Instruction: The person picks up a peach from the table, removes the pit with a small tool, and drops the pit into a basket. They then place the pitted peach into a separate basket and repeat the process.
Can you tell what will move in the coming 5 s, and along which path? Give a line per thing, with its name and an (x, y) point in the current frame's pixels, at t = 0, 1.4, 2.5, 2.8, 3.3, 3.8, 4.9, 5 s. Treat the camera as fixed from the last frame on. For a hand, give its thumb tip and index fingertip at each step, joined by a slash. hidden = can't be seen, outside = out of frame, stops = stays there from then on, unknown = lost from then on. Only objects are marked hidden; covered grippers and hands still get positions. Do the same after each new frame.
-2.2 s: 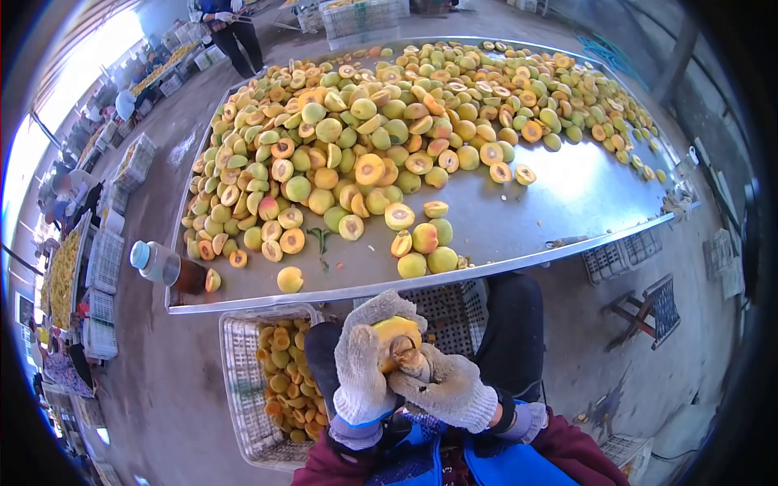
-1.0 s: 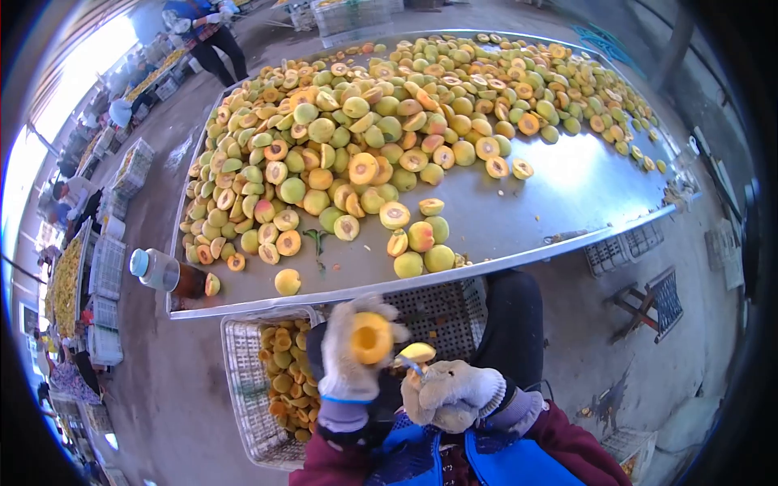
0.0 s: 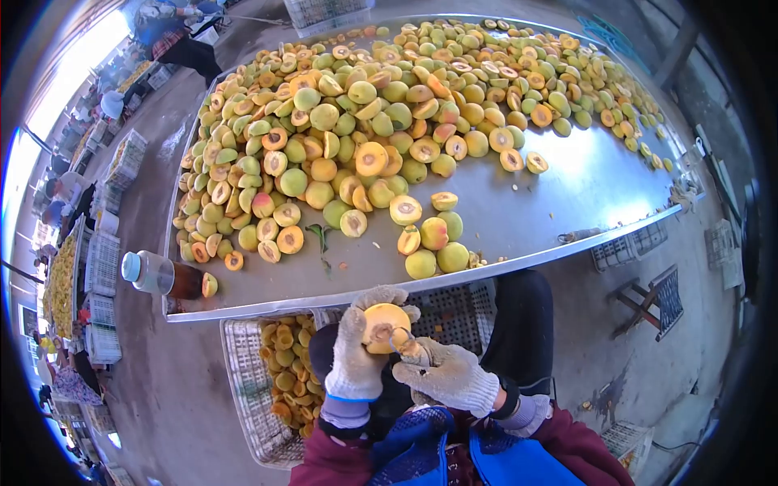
metal pitting tool: (406, 345) (439, 368) (454, 309) hidden hidden hidden (388, 398) (392, 396)
yellow peach half: (385, 328) (350, 340) hidden hidden hidden hidden hidden hidden
small yellow peach half: (444, 200) (444, 200) (392, 214) (439, 312) (390, 353) (337, 391) (366, 392) (377, 389)
left hand: (347, 312)/(385, 292) (326, 319)/(339, 307) (392, 239)/(392, 222) (436, 334)/(436, 319) (397, 361)/(381, 332) (344, 383)/(333, 366) (341, 391)/(364, 351) (358, 377)/(385, 352)
right hand: (397, 370)/(403, 364) (455, 405)/(453, 414) (450, 339)/(441, 335) (459, 321)/(447, 327) (382, 358)/(366, 345) (390, 371)/(386, 341) (375, 422)/(387, 411) (380, 422)/(387, 423)

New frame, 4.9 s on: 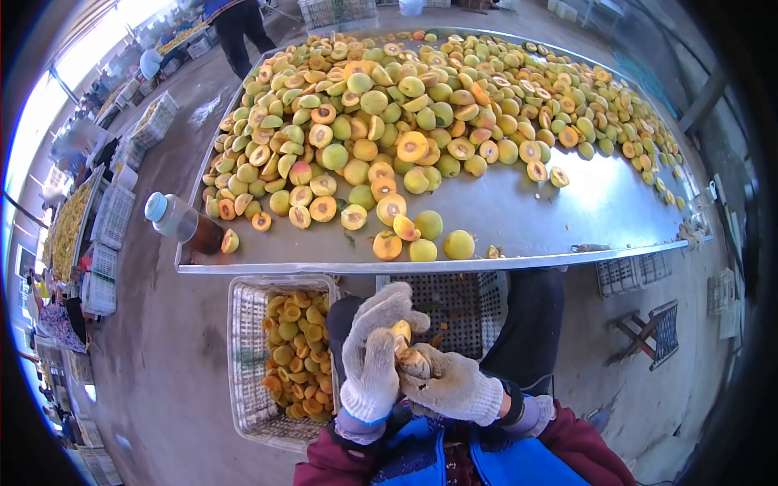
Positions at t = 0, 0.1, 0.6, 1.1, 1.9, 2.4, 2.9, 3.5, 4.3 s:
metal pitting tool: (410, 357) (414, 355) (444, 334) (467, 316) (454, 308) (471, 318) (469, 320) (466, 323) (470, 291)
small yellow peach half: (400, 335) (413, 333) (461, 336) hidden hidden hidden hidden hidden hidden
orange peach half: (387, 245) (387, 245) (387, 245) (387, 245) (452, 290) (475, 288) (494, 317) hidden hidden
pale yellow peach half: (391, 209) (391, 209) (391, 209) (391, 209) (391, 209) (391, 209) (391, 209) (391, 209) (403, 231)
left hand: (378, 328)/(399, 299) (396, 316)/(418, 304) (466, 340)/(473, 320) (340, 283)/(327, 272) (442, 257)/(462, 270) (451, 266)/(474, 262) (494, 283)/(501, 287) (357, 275)/(344, 262) (416, 250)/(399, 214)
right hand: (395, 379)/(404, 373) (400, 378)/(404, 384) (462, 385)/(452, 400) (463, 340)/(462, 344) (445, 328)/(454, 316) (460, 330)/(459, 327) (473, 349)/(472, 368) (470, 354)/(469, 364) (461, 317)/(457, 319)

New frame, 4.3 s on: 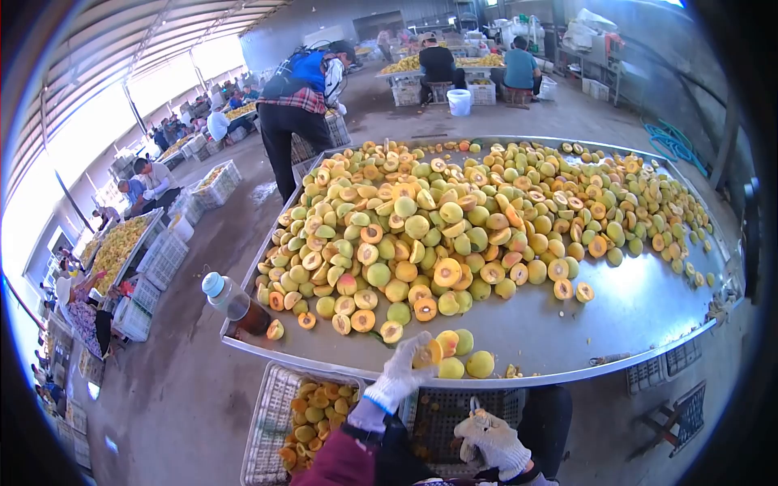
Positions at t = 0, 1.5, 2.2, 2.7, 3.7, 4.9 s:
metal pitting tool: (475, 408) (449, 442) (470, 452) (470, 451) (458, 445) (472, 429)
pale yellow peach half: (425, 354) (453, 426) (479, 426) (465, 426) (469, 434) hidden
left hand: (435, 369)/(425, 337) (434, 425)/(445, 405) (475, 432)/(480, 411) (481, 426)/(484, 409) (451, 411)/(475, 410) (457, 344)/(440, 325)
right hand: (463, 429)/(461, 430) (431, 459)/(443, 454) (451, 466)/(450, 481) (451, 462)/(450, 478) (454, 471)/(440, 476) (465, 444)/(465, 449)

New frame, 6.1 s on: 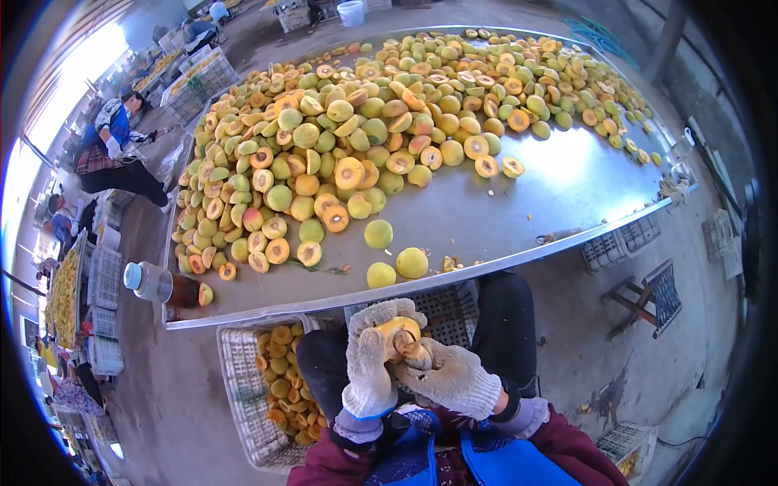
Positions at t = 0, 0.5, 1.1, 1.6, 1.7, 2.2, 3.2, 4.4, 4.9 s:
metal pitting tool: (411, 347) (425, 361) hidden hidden hidden hidden (400, 357) (430, 327) (421, 330)
red-blushed peach half: (397, 335) (421, 339) hidden hidden hidden hidden (393, 348) hidden hidden
green peach half: (378, 233) (378, 233) (378, 233) (378, 233) (378, 233) (378, 233) (378, 233) hidden (343, 246)
left hand: (369, 337)/(397, 309) (415, 332)/(419, 309) (434, 342)/(434, 329) (440, 337)/(438, 319) (440, 333)/(436, 316) (421, 337)/(429, 324) (376, 308)/(410, 315) (392, 237)/(391, 223) (350, 239)/(357, 228)
right hand: (396, 374)/(406, 357) (404, 381)/(407, 389) (414, 392)/(413, 406) (427, 392)/(425, 404) (427, 387)/(428, 402) (428, 396)/(435, 419) (405, 388)/(400, 399) (428, 370)/(427, 369) (431, 368)/(422, 363)

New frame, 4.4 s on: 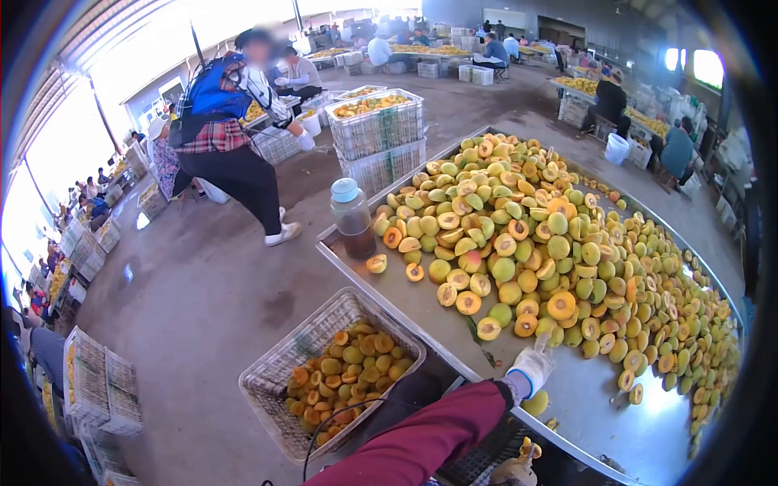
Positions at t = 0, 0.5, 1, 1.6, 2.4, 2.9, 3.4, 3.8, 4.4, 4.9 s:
metal pitting tool: (529, 454) (509, 449) (505, 447) (499, 444) hidden hidden hidden (488, 455) (479, 460) (484, 471)
green peach half: hidden (531, 356) (518, 451) (478, 412) (492, 439) (472, 432) (483, 448) (493, 435) (499, 452) (506, 456)
left hand: (542, 372)/(549, 362) (542, 357)/(545, 352) (521, 461)/(536, 444) (485, 408)/(498, 399) (500, 446)/(510, 421) (482, 437)/(495, 419) (488, 454)/(499, 435) (491, 417)/(504, 412) (492, 428)/(512, 428) (502, 450)/(515, 436)
right hand: (495, 478)/(496, 477) (485, 476)/(482, 469) (483, 470)/(489, 453) (481, 453)/(483, 454) (477, 458)/(480, 451) (465, 459)/(478, 449) (465, 454)/(483, 457) (471, 461)/(481, 460) (461, 468)/(475, 464) (469, 477)/(459, 476)

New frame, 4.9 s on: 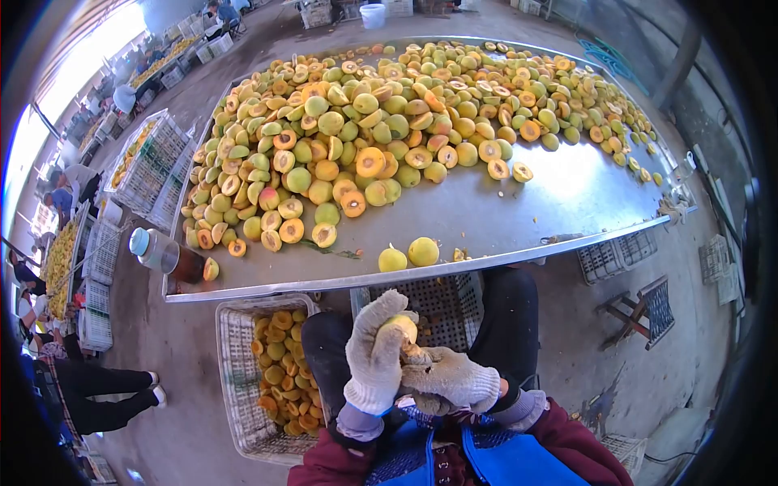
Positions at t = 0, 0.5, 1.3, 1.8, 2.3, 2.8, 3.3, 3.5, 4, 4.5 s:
metal pitting tool: (412, 355) (416, 344) (421, 329) (410, 329) (438, 313) (402, 337) (411, 339) (413, 340) (407, 360) (418, 347)
green peach half: (399, 332) (406, 357) hidden hidden hidden hidden hidden hidden hidden hidden
yellow-green peach half: (323, 234) (323, 234) (323, 234) (341, 251) (368, 275) (378, 320) (387, 321) (398, 327) (413, 327) (407, 333)
left hand: (394, 329)/(398, 305) (433, 341)/(439, 322) (288, 303)/(280, 295) (340, 235)/(328, 226) (385, 292)/(380, 275) (345, 302)/(379, 286) (366, 301)/(392, 289) (364, 305)/(402, 294) (381, 298)/(423, 300) (371, 318)/(407, 304)
right hand: (399, 373)/(398, 377) (427, 388)/(421, 405) (430, 377)/(426, 378) (418, 374)/(413, 370) (425, 329)/(426, 327) (391, 358)/(403, 346) (399, 357)/(410, 345) (400, 361)/(409, 344) (398, 379)/(401, 373) (401, 370)/(407, 358)

